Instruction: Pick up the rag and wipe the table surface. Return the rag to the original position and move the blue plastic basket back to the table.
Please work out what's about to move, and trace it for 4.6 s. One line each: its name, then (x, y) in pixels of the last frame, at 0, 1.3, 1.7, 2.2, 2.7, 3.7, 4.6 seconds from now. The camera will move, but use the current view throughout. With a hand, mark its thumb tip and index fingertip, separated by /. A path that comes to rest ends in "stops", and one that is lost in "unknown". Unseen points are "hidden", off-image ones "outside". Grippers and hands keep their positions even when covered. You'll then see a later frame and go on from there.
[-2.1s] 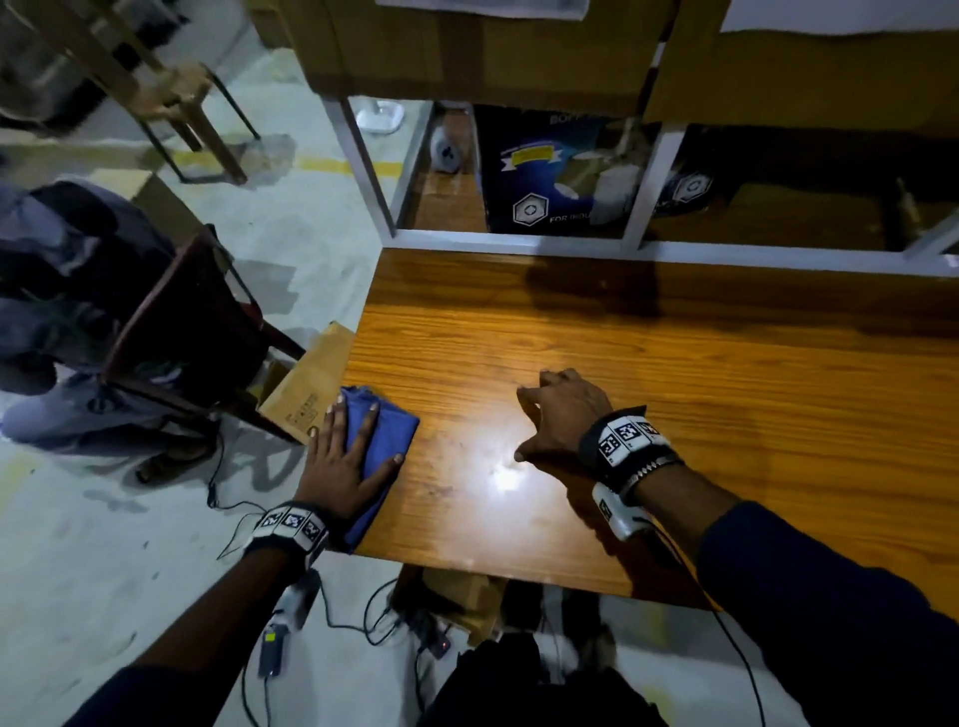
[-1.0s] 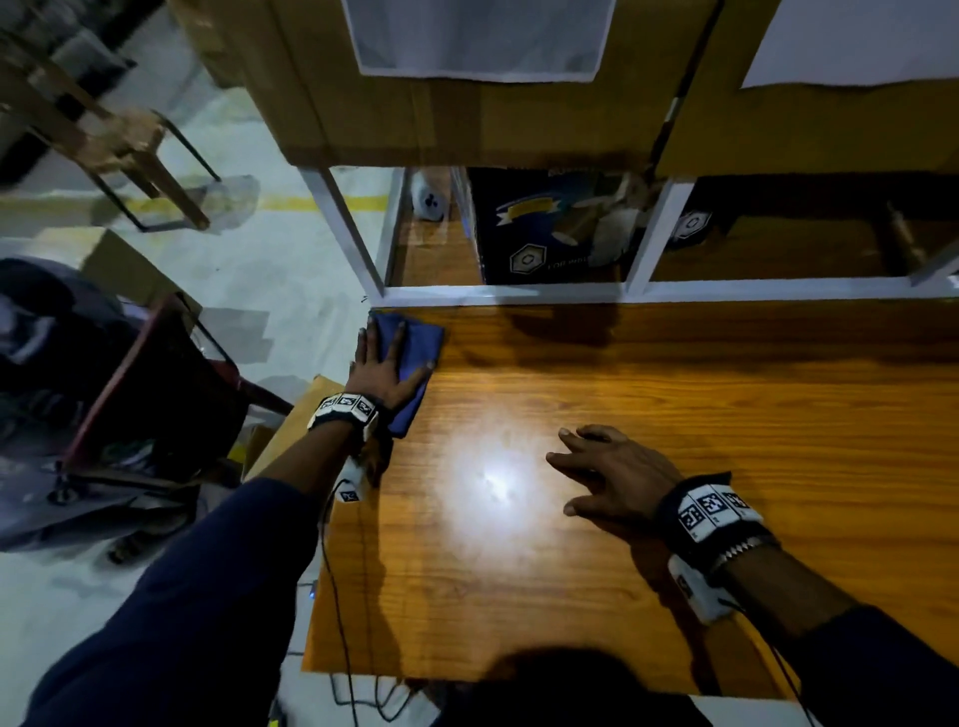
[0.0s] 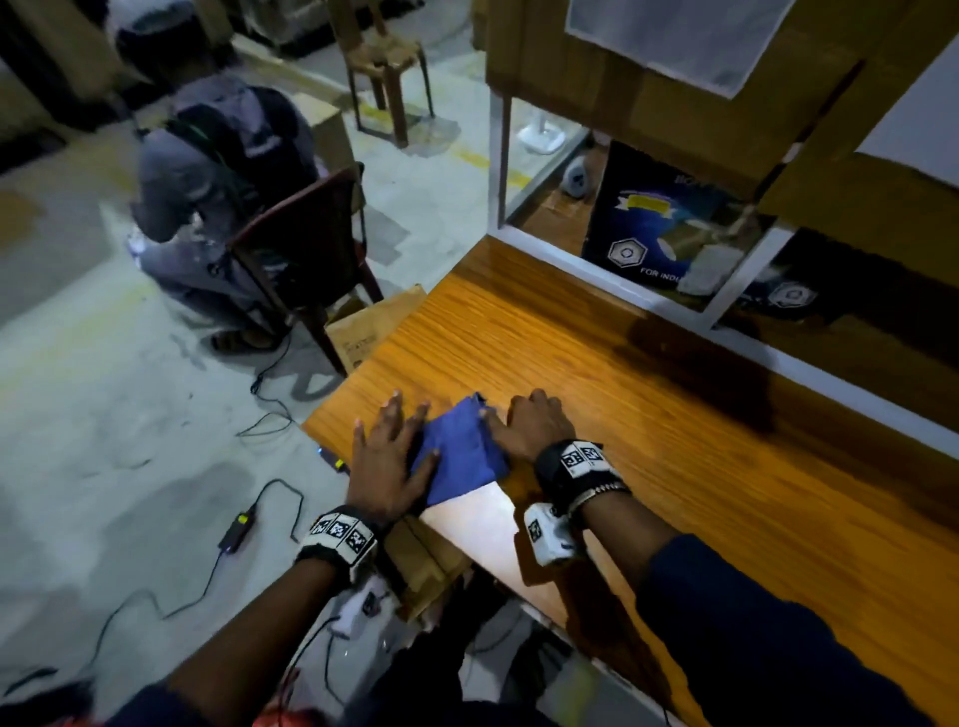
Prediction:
blue rag: (457, 451) (377, 662) outside outside outside outside outside
left hand: (442, 453)/(427, 404) (394, 645)/(351, 646) outside outside outside outside outside
right hand: (487, 414)/(516, 417) (406, 608)/(384, 554) outside outside outside outside outside

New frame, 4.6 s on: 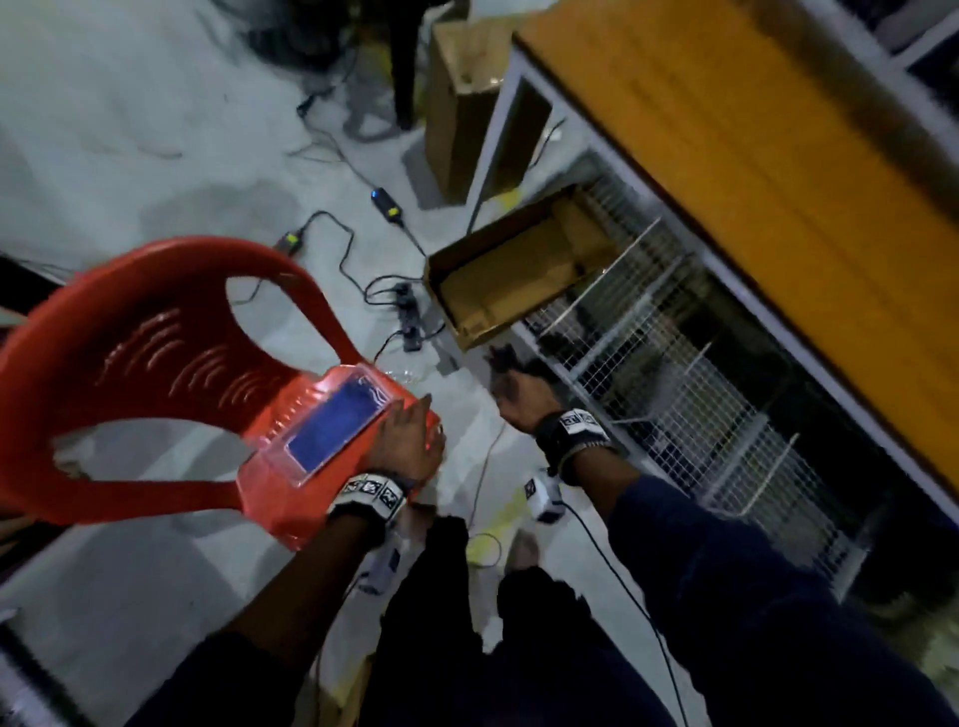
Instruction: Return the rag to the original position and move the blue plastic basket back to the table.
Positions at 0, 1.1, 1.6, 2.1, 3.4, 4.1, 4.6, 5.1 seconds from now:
left hand: (442, 432)/(421, 398) outside outside outside outside outside/(913, 719) unknown
right hand: (493, 397)/(499, 387) outside outside outside outside outside outside outside

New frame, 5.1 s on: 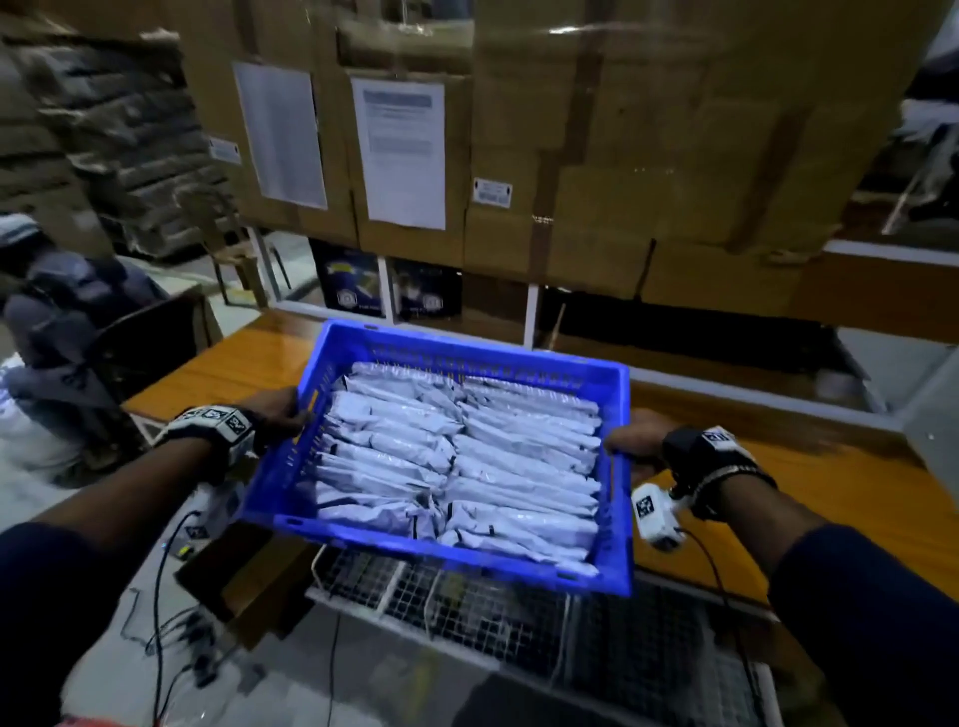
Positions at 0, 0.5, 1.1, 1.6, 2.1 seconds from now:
blue plastic basket of white packets: (454, 457) (387, 368) (331, 325) (336, 323) (333, 317)
left hand: (311, 409)/(290, 420) (293, 334)/(272, 344) (265, 290)/(253, 289) (271, 289)/(260, 292) (285, 280)/(278, 272)
right hand: (614, 456)/(610, 457) (501, 363)/(505, 361) (421, 314)/(428, 313) (425, 310)/(431, 315) (422, 294)/(438, 302)

